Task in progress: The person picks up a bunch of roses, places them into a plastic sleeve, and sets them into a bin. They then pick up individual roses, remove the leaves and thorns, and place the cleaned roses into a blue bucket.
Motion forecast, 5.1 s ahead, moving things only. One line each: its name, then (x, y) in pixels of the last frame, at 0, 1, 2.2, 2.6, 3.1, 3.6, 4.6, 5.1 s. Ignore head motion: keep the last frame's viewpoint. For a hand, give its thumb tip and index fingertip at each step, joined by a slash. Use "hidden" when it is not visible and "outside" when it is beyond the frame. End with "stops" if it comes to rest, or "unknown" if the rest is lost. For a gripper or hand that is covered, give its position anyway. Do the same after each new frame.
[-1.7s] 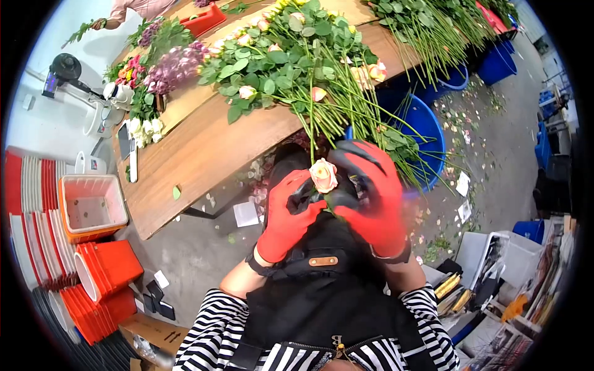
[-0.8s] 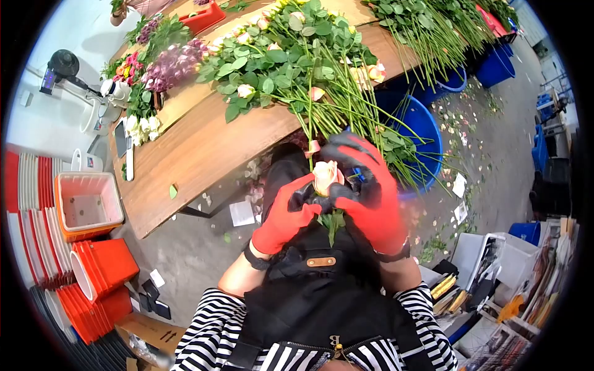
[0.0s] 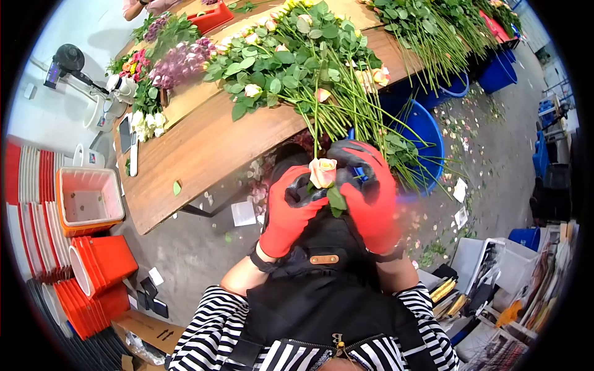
bunch of peach roses: (325, 181) (318, 179) (244, 171) (234, 141) (278, 167) (311, 189) (311, 188) (320, 188)
left hand: (326, 197)/(316, 174) (319, 190)/(303, 173) (234, 158)/(253, 142) (243, 146)/(237, 126) (278, 183)/(276, 161) (308, 207)/(311, 175) (314, 195)/(297, 170) (323, 195)/(311, 178)
right hand: (340, 180)/(345, 155) (323, 189)/(338, 160) (354, 122)/(351, 116) (361, 200)/(364, 185) (366, 197)/(370, 176) (343, 180)/(339, 163) (363, 164)/(359, 146) (340, 194)/(357, 186)

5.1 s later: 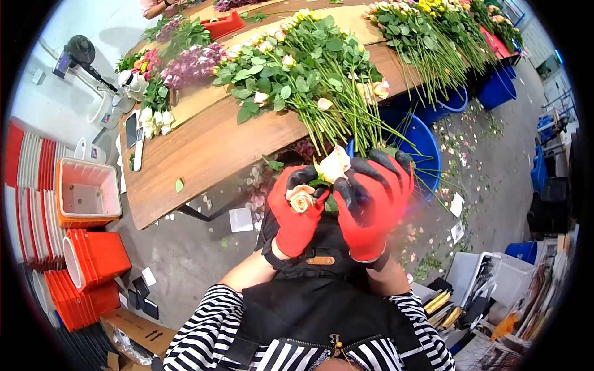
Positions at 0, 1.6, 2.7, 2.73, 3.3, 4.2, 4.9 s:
bunch of peach roses: (320, 183) (261, 177) (293, 177) (297, 180) (311, 183) (309, 183) (303, 186)
left hand: (323, 191)/(313, 173) (262, 170)/(261, 151) (296, 198)/(296, 188) (299, 201)/(299, 191) (306, 205)/(312, 194) (312, 204)/(311, 179) (304, 205)/(306, 195)
right hand: (339, 187)/(355, 177) (341, 122)/(342, 108) (343, 179)/(350, 146) (338, 177)/(344, 141) (358, 158)/(354, 140) (348, 161)/(344, 151) (358, 161)/(365, 135)

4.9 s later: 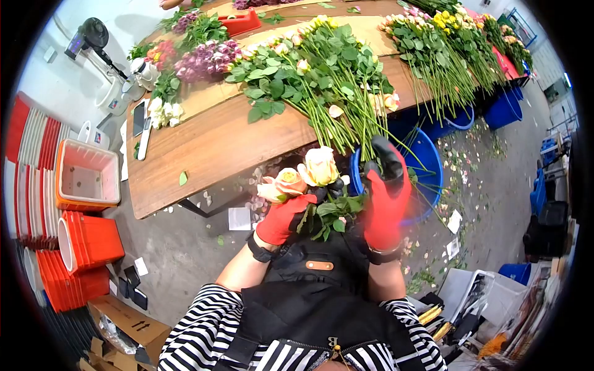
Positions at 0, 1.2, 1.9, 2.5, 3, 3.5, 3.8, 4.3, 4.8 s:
bunch of peach roses: (311, 190) (315, 188) (312, 190) (319, 192) (317, 186) (315, 182) (316, 183) (316, 184) (301, 174)
left hand: (310, 209)/(312, 200) (319, 202)/(316, 184) (319, 209)/(321, 196) (324, 203)/(322, 172) (324, 197)/(315, 169) (316, 198)/(320, 191) (317, 195)/(315, 178) (320, 199)/(320, 184) (302, 189)/(307, 178)
right hand: (368, 171)/(377, 146) (357, 187)/(363, 164) (364, 176)/(366, 159) (350, 184)/(361, 161) (336, 187)/(353, 166) (362, 172)/(370, 159) (343, 181)/(361, 153) (343, 179)/(342, 162) (348, 158)/(354, 135)

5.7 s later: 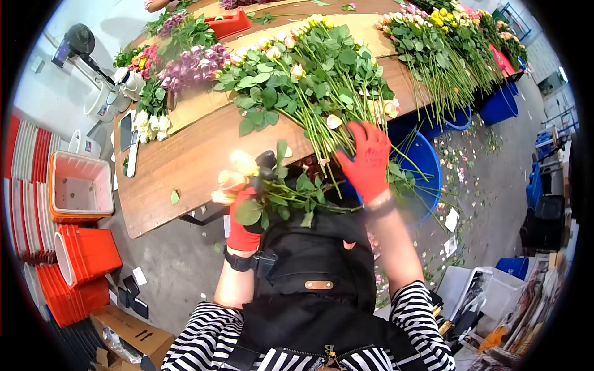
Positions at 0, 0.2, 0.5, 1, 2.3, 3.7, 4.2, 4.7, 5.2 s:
bunch of peach roses: (269, 190) (268, 195) (274, 185) (292, 181) (328, 210) (323, 218) (320, 204) (328, 214) (323, 225)
left hand: (256, 189)/(263, 175) (259, 180)/(263, 160) (278, 168)/(275, 147) (286, 183)/(288, 166) (319, 222)/(329, 213) (340, 220)/(330, 203) (316, 226)/(319, 215) (318, 224)/(328, 209) (317, 240)/(323, 206)
right hand: (342, 150)/(355, 127) (369, 140)/(378, 120) (369, 176)/(375, 162) (358, 228)/(360, 213) (374, 200)/(371, 177) (349, 214)/(371, 197) (382, 197)/(392, 177) (367, 200)/(365, 185) (367, 195)/(358, 185)

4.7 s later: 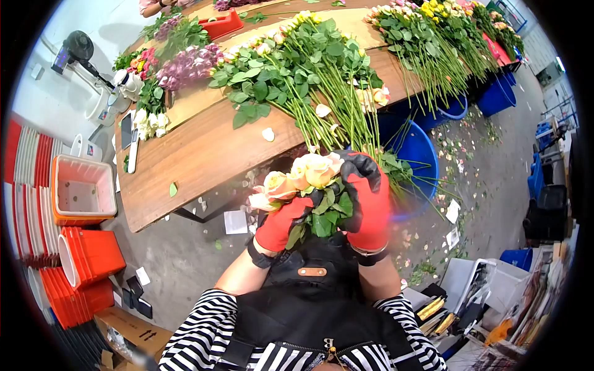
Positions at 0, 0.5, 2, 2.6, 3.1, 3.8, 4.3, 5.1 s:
bunch of peach roses: (311, 190) (308, 203) (292, 134) (420, 30) hidden hidden hidden hidden
second bunch of peach roses: hidden hidden hidden hidden (289, 65) (288, 53) (307, 73) (292, 164)
left hand: (303, 201)/(313, 187) (302, 217)/(308, 186) (274, 136)/(266, 114) (269, 143)/(281, 134) (266, 171)/(274, 160) (269, 184)/(274, 169) (238, 141)/(249, 127) (268, 172)/(272, 152)
right hand: (346, 173)/(343, 159) (347, 169)/(337, 160) (367, 201)/(367, 174) (423, 52)/(434, 38) (305, 117)/(312, 106) (348, 121)/(352, 113) (363, 162)/(368, 153) (367, 227)/(370, 216)

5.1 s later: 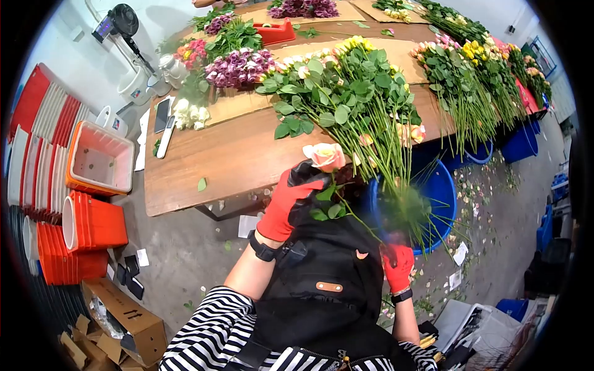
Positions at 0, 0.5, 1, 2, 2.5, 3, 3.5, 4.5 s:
second bunch of peach roses: (332, 185) (363, 215) (371, 219) (365, 213) (361, 210) (361, 206) (304, 195) (308, 168)
left hand: (315, 191)/(323, 173) (352, 227)/(350, 201) (362, 236)/(366, 213) (356, 226)/(356, 205) (359, 226)/(352, 207) (362, 226)/(357, 205) (290, 180)/(303, 167) (304, 175)/(299, 150)
right hand: (385, 256)/(390, 246) (377, 248)/(400, 221) (388, 223)/(398, 208) (412, 210)/(417, 193) (379, 216)/(389, 204) (367, 215)/(382, 195) (373, 176)/(384, 154) (385, 240)/(392, 228)

